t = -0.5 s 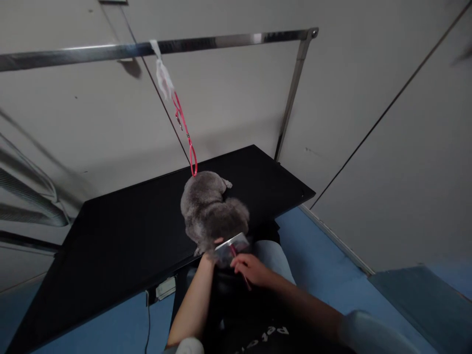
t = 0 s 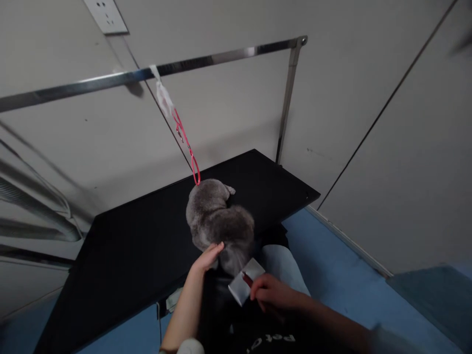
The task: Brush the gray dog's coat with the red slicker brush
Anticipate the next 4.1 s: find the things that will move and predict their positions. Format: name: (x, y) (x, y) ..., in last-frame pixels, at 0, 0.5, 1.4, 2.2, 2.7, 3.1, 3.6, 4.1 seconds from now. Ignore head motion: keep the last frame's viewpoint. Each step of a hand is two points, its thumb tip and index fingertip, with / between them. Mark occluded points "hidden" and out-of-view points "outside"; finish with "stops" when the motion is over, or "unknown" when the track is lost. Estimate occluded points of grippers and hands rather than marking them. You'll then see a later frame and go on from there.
red-handled slicker brush: (247, 281) (236, 253) (248, 233) (254, 223) (241, 236) (250, 232) (256, 229) (236, 246)
gray dog: (219, 221) (216, 213) stops
left hand: (223, 240)/(228, 244) (231, 220)/(235, 222) (237, 219)/(236, 224) (238, 219)/(232, 226) (239, 218)/(231, 225) (234, 239)/(236, 221) (230, 244)/(235, 222) (231, 243)/(234, 225)
right hand: (251, 288)/(248, 294) (241, 260)/(240, 256) (249, 237)/(250, 236) (252, 227)/(252, 229) (249, 230)/(249, 233) (256, 228)/(257, 228) (261, 229)/(261, 231) (254, 230)/(256, 232)

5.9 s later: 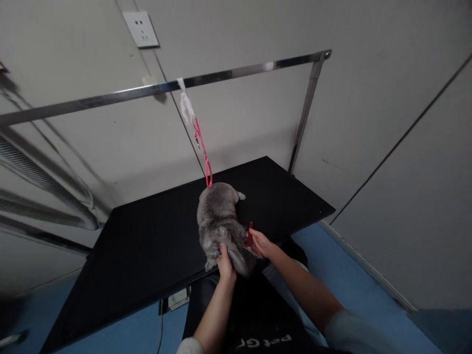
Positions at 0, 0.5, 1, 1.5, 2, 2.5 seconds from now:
red-handled slicker brush: (249, 239) (258, 243) (246, 238) (239, 239) (231, 243) (219, 234)
gray dog: (223, 224) (219, 235) (223, 231) (222, 228) (220, 228) (219, 226)
left hand: (223, 246)/(227, 243) (209, 243)/(204, 233) (232, 255)/(222, 245) (228, 250)/(225, 247) (231, 255)/(217, 245) (232, 255)/(216, 245)
right hand: (247, 228)/(247, 236) (261, 233)/(260, 240) (251, 218)/(252, 223) (241, 213)/(242, 215) (228, 223)/(229, 224) (218, 224)/(222, 223)

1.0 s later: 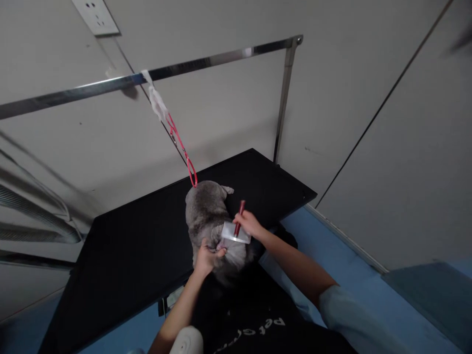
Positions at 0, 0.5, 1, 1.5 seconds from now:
red-handled slicker brush: (237, 231) (230, 232) (222, 237) (210, 229)
right hand: (240, 212)/(241, 216) (230, 207)/(232, 209) (218, 219)/(219, 219) (208, 221)/(211, 219)

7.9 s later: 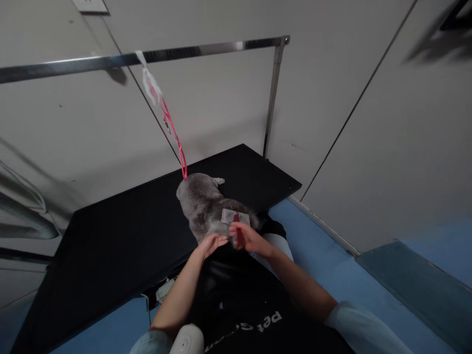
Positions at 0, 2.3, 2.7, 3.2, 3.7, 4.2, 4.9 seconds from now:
red-handled slicker brush: (236, 220) (219, 224) (214, 209) (216, 202) (217, 230) (218, 188) (220, 229)
gray dog: (209, 210) (203, 218) (199, 225) (201, 214) (202, 216) (207, 219) (201, 217)
left hand: (223, 231)/(226, 235) (210, 240)/(210, 236) (194, 246)/(194, 238) (206, 238)/(204, 229) (219, 249)/(225, 246) (219, 250)/(226, 248) (213, 254)/(219, 252)
right hand: (238, 245)/(233, 231) (220, 206)/(221, 203) (207, 210)/(208, 207) (214, 194)/(216, 195) (212, 206)/(212, 204) (215, 196)/(215, 195) (217, 209)/(218, 207)

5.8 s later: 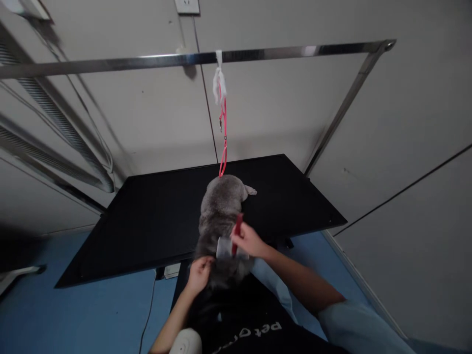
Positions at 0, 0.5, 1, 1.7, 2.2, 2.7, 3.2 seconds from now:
red-handled slicker brush: (233, 247) (256, 221) (245, 195) (257, 245) (220, 214) (211, 240) (212, 233)
gray dog: (222, 223) (227, 221) (221, 214) (224, 204) (231, 203) (228, 208) (225, 205)
left hand: (210, 259)/(213, 261) (228, 246)/(232, 245) (220, 235)/(217, 230) (214, 213)/(210, 207) (214, 180)/(216, 183) (219, 193)/(212, 196) (213, 206)/(215, 208)
right hand: (236, 223)/(239, 220) (256, 216)/(257, 217) (243, 193)/(245, 192) (263, 241)/(260, 241) (219, 223)/(219, 223) (216, 242)/(212, 239) (209, 246)/(207, 243)

